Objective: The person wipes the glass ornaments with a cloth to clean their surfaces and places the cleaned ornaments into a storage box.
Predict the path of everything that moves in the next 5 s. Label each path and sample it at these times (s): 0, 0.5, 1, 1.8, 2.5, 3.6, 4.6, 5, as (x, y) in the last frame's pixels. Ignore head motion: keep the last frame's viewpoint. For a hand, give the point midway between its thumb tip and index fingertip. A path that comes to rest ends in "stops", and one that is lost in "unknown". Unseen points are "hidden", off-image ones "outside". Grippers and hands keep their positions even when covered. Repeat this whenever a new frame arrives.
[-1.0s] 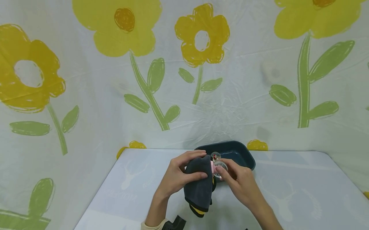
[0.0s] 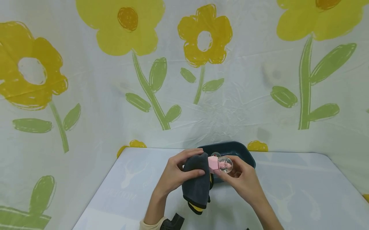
glass globe ornament with pink base: (221, 164) (225, 162) (232, 160) (232, 158) (233, 153) (230, 152) (230, 156) (230, 156)
right hand: (218, 166) (225, 163) (229, 158) (232, 157) (233, 152) (230, 151) (229, 154) (231, 154)

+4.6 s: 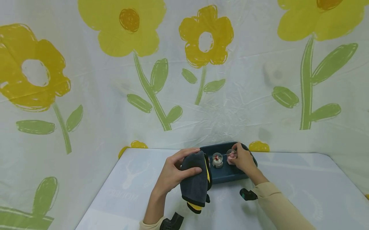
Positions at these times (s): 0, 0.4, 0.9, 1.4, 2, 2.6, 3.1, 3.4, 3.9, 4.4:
dark gray and yellow cloth: (195, 181) (195, 181) (194, 180) (193, 180) (194, 180) (193, 179) (187, 180) (177, 180) (160, 183) (153, 183)
left hand: (198, 161) (197, 160) (196, 160) (196, 160) (197, 160) (195, 159) (187, 160) (179, 162) (165, 166) (158, 168)
right hand: (231, 154) (232, 155) (232, 156) (233, 157) (232, 157) (237, 158) (244, 161) stops

